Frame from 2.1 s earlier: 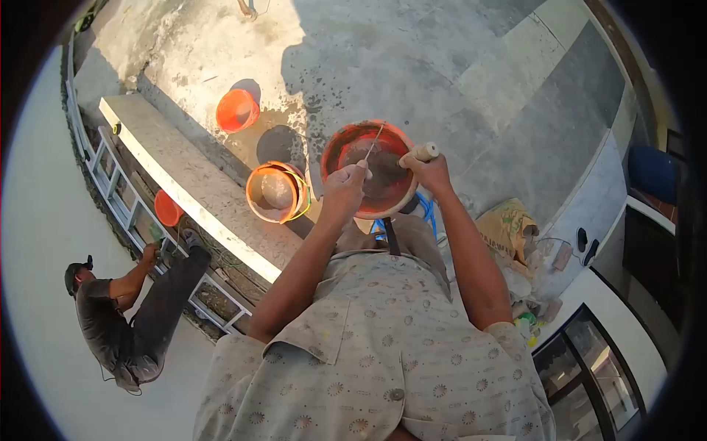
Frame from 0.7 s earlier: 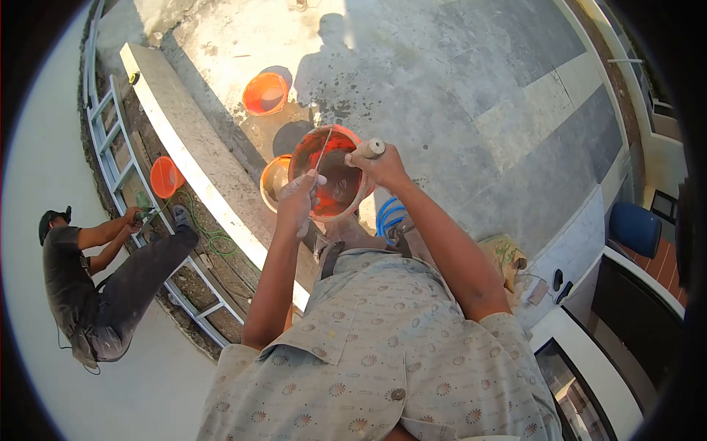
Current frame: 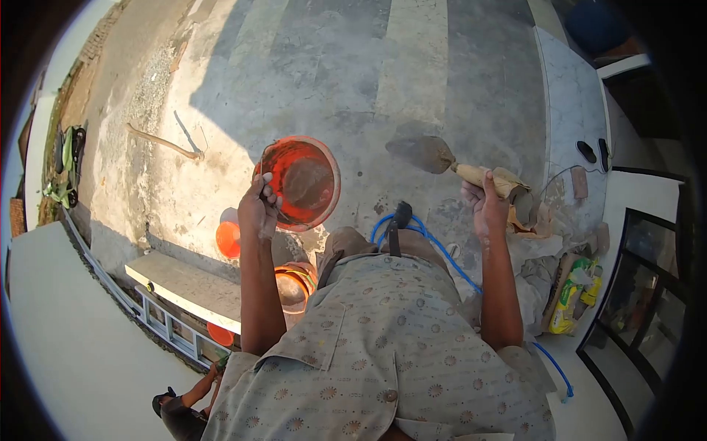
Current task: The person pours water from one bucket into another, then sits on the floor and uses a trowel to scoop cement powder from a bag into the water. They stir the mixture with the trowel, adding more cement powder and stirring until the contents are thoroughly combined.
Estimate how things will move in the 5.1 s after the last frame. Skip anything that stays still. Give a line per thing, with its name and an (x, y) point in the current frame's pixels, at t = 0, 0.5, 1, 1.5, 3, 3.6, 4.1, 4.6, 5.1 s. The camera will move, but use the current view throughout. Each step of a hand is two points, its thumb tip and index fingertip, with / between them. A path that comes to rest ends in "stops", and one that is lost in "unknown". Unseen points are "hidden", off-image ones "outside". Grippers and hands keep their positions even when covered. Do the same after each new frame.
cement-stained orange bucket with wire handle: (297, 183) (364, 108) (462, 73) (526, 134) (363, 261) (354, 269) stops
trowel with wooden handle: (453, 166) (513, 161) (543, 193) (427, 237) (256, 263) (271, 262) (269, 262) (279, 286) (283, 292)
orange water bucket with yellow handle: (292, 289) (292, 289) (292, 289) (292, 289) (292, 289) (289, 284) (293, 286) (310, 282) (315, 278)
left hand: (258, 177)/(270, 175) (362, 67)/(372, 72) (492, 48)/(489, 57) (563, 120)/(554, 126) (362, 279)/(362, 273) (353, 288)/(356, 281) (315, 289)/(319, 285) (326, 272)/(326, 265) (324, 257)/(324, 250)
right hand: (488, 173)/(480, 170) (532, 166)/(526, 172) (552, 199)/(543, 202) (440, 252)/(425, 253) (273, 283)/(266, 280) (272, 285)/(260, 284) (276, 276)/(275, 274) (286, 292)/(286, 292) (295, 297)/(293, 298)

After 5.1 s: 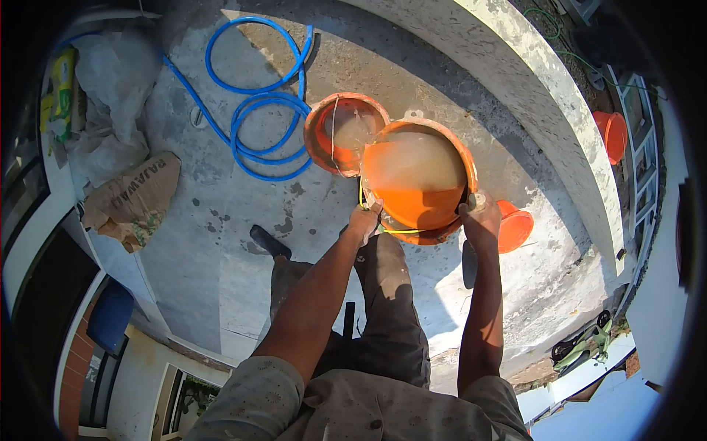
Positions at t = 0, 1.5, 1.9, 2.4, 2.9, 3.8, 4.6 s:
cement-stained orange bucket with wire handle: (345, 131) (345, 131) (347, 133) (236, 266) (196, 315) (145, 314) (53, 217)
trowel with wooden handle: (472, 243) (487, 222) (480, 248) (420, 311) (214, 328) (55, 255) (30, 248)
orange water bucket with yellow handle: (416, 176) (452, 160) stops
left hand: (381, 201)/(379, 206) (406, 192)/(400, 187) (345, 150)/(348, 158) (201, 305)/(218, 314) (187, 337)/(193, 335) (131, 325)/(141, 324) (42, 232)/(43, 234)
right hand: (462, 206)/(470, 199) (484, 191)/(488, 190) (490, 210)/(494, 207) (416, 291)/(424, 294) (203, 329)/(216, 319) (71, 283)/(73, 276) (35, 273)/(35, 266)

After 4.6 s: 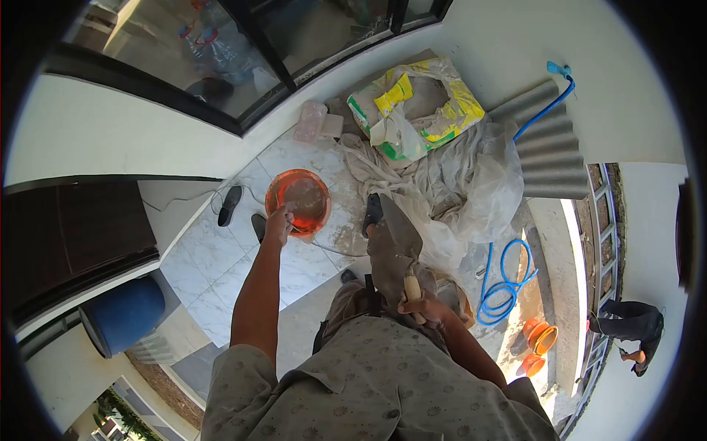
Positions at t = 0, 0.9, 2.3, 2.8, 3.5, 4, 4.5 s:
cement-stained orange bucket with wire handle: (298, 203) (330, 164) stops
trowel with wooden handle: (402, 262) (378, 131) (435, 102) (440, 95) (435, 107) (422, 116) (409, 122)
left hand: (285, 206)/(287, 212) (302, 159)/(300, 162) stops
right hand: (401, 312)/(403, 300) (370, 148)/(371, 148) (434, 115)/(439, 112) (436, 110)/(438, 106) (438, 113)/(440, 112) (424, 118)/(427, 121) (410, 119)/(409, 126)

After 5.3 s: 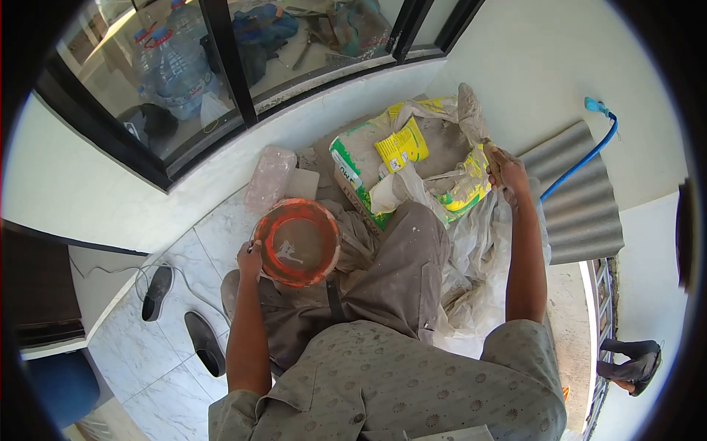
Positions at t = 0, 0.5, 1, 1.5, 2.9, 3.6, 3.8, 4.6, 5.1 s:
trowel with wooden handle: (481, 135) (342, 232) (306, 266) (312, 254) (448, 148) (427, 149) (424, 150) (439, 152) (452, 157)
right hand: (495, 148)/(488, 152) (367, 241)/(364, 235) (322, 280)/(320, 263) (339, 277)/(335, 254) (445, 163)/(451, 155) (423, 159)/(425, 163) (418, 155)/(419, 159) (439, 167)/(438, 172) (458, 188)/(457, 181)

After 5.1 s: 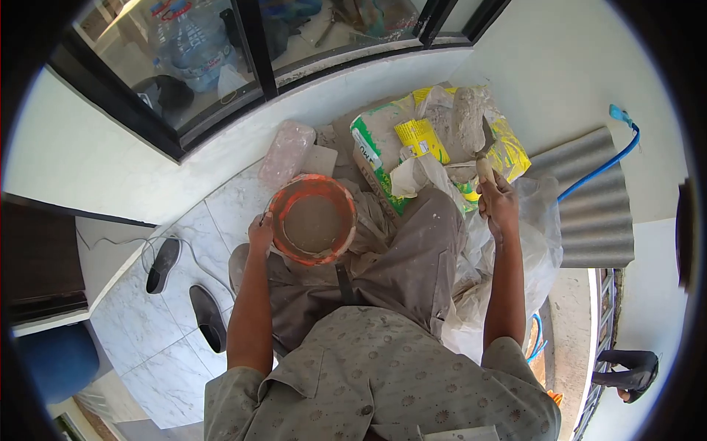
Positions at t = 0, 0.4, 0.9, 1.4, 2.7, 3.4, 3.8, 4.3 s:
trowel with wooden handle: (478, 146) (349, 221) (336, 229) (339, 229) (485, 155) (449, 169) (456, 154) (498, 133)
right hand: (482, 177)/(480, 171) (373, 244)/(374, 229) (355, 239)/(352, 238) (363, 240)/(355, 244) (492, 177)/(492, 165) (452, 175)/(449, 168) (462, 167)/(461, 159) (507, 157)/(505, 147)

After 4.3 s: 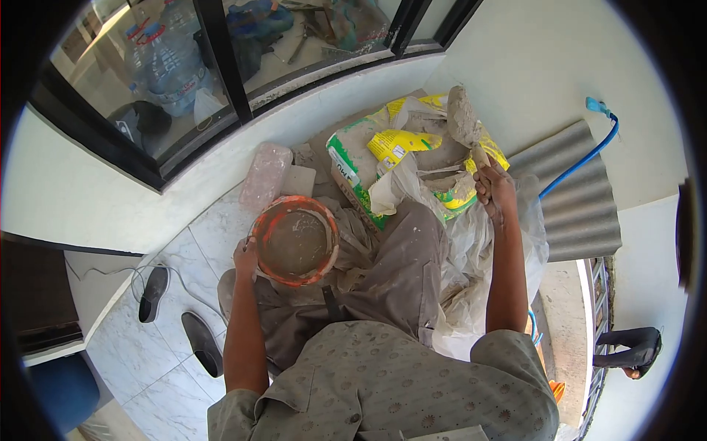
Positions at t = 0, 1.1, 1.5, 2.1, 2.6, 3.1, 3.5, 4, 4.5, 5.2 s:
trowel with wooden handle: (473, 141) (302, 261) (305, 264) (377, 180) (460, 143) (456, 154) (443, 153) (429, 150) (459, 153) (319, 248)
right hand: (483, 165)/(482, 154) (320, 280)/(323, 264) (328, 282)/(323, 262) (394, 226)/(402, 200) (453, 150)/(457, 151) (457, 178)/(460, 157) (442, 166)/(451, 158) (430, 163)/(429, 155) (464, 179)/(464, 165) (340, 270)/(340, 252)

